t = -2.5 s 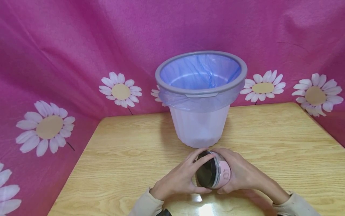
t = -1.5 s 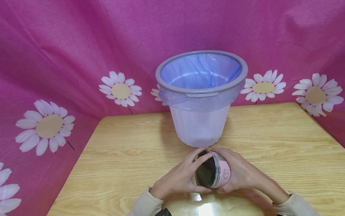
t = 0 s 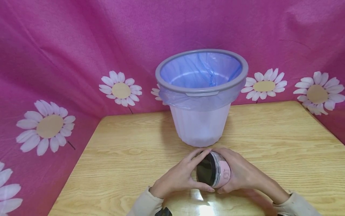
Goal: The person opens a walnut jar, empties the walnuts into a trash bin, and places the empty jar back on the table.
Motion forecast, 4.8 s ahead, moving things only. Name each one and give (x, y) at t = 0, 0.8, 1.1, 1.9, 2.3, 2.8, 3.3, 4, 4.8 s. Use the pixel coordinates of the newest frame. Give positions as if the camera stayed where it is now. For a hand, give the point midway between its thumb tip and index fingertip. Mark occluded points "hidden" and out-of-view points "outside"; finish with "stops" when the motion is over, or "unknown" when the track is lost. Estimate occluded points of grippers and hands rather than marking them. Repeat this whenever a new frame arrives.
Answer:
left hand: (212, 166) (214, 171) (213, 171) (213, 171) (213, 172) (213, 170) (215, 175) (217, 177) (216, 174)

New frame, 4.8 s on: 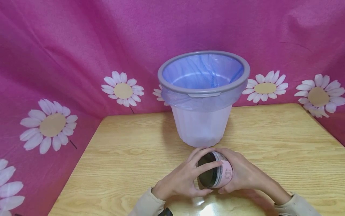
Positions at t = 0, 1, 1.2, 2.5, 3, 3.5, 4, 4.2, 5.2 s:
left hand: (217, 175) (214, 171) (214, 172) (212, 169) stops

